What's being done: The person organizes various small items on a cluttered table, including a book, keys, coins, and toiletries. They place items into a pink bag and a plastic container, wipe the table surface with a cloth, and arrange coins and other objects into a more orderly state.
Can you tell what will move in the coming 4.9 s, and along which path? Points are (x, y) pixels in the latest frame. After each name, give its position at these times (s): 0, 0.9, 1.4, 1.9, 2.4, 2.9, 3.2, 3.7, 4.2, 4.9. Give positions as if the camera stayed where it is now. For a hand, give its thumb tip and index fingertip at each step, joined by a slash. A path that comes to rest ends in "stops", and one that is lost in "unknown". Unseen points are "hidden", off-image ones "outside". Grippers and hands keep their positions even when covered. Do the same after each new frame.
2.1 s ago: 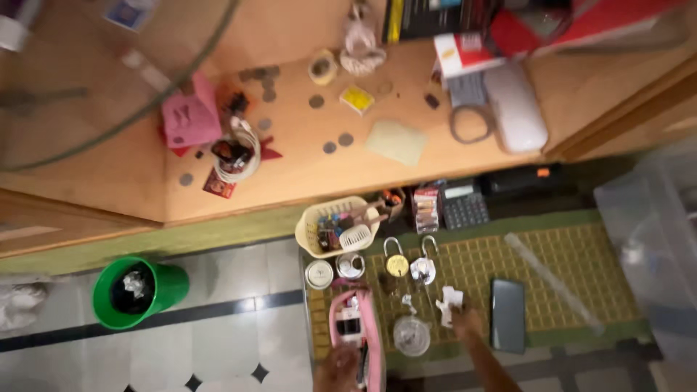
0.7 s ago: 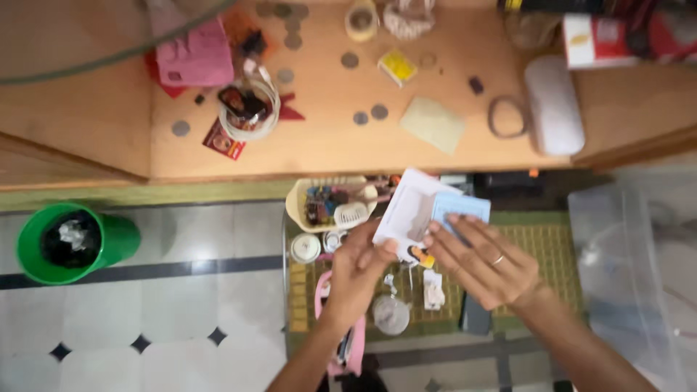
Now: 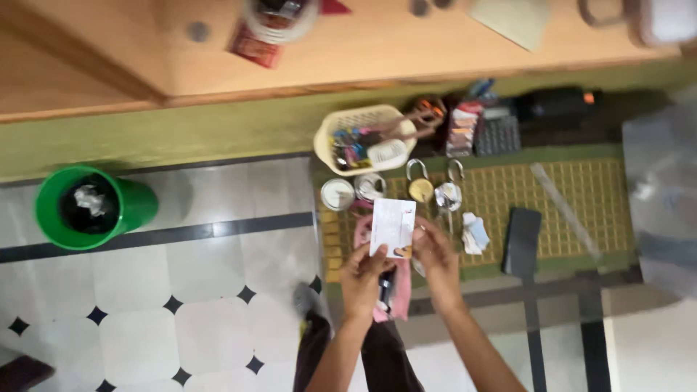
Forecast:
white printed card: (393, 228) (138, 229) (83, 208) stops
left hand: (383, 254)/(383, 248) (99, 311)/(112, 302) (156, 299)/(165, 291) (297, 216)/(304, 203) (447, 109)/(444, 95) (412, 98)/(389, 46) (424, 105)/(400, 54) (421, 113)/(399, 61) (412, 106)/(393, 56) (399, 93)/(378, 73)
right hand: (421, 243)/(422, 226) (137, 232)/(149, 232) (161, 280)/(164, 271) (320, 218)/(323, 217) (465, 142)/(470, 132) outside outside outside outside (386, 45)/(384, 37)

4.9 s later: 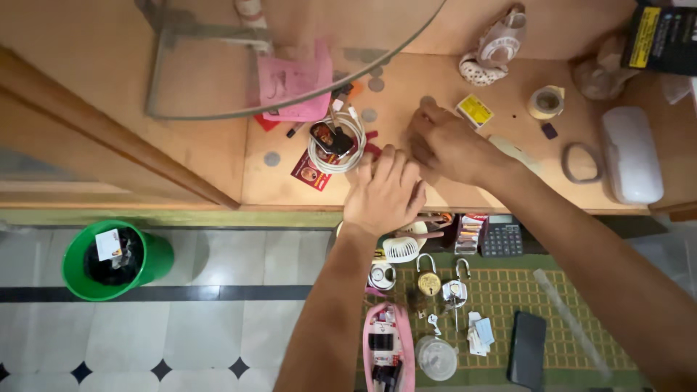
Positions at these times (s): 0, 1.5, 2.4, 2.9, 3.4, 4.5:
bunch of coins: (370, 63) hidden (463, 82) (453, 94) (450, 98) (466, 104)
left hand: (422, 187)/(406, 169) (278, 173)/(269, 150) (389, 53)/(389, 51) (413, 67)/(406, 54) (382, 54)/(383, 44) (398, 42)/(383, 40)
right hand: (413, 149)/(412, 142) (367, 67)/(380, 60) (489, 87)/(463, 57) (481, 91)/(448, 70) (470, 94)/(443, 70) (484, 99)/(467, 70)

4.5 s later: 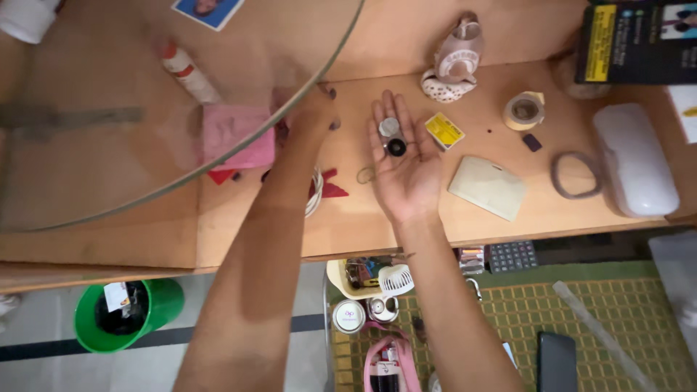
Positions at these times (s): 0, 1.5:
bunch of coins: (392, 136) (461, 166)
left hand: (330, 78)/(317, 78) (389, 125)/(384, 111)
right hand: (423, 123)/(398, 95) (489, 157)/(469, 131)

